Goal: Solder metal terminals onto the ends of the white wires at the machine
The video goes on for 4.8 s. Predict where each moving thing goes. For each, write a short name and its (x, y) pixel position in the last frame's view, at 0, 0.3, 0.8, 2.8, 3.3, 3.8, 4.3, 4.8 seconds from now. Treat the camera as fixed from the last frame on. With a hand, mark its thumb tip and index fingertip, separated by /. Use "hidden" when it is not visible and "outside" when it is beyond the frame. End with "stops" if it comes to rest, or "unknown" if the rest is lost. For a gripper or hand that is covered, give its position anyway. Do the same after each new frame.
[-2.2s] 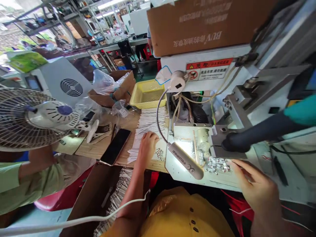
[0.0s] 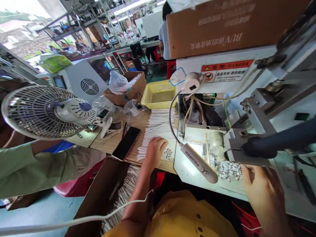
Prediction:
thin white wire: hidden (159, 135) (198, 155) hidden hidden (174, 154) (149, 154) hidden
small metal terminal: hidden (237, 175) (219, 164) (214, 164) (213, 164) hidden hidden hidden
left hand: (167, 143)/(169, 143) (167, 136)/(168, 137) (195, 157)/(200, 160) unknown
right hand: (244, 166)/(244, 167) (241, 175)/(239, 174) (223, 162)/(219, 168) (214, 160)/(220, 171) (215, 160)/(219, 170) (221, 178)/(218, 183) (244, 176)/(244, 176) (249, 179)/(246, 173)

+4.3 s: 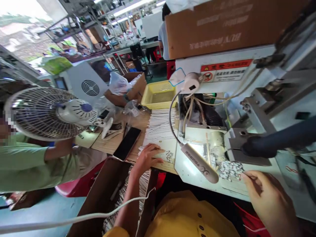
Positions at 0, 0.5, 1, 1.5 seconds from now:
left hand: (164, 160)/(165, 151) (164, 137)/(165, 136) (159, 136)/(164, 132) (165, 138)/(165, 137)

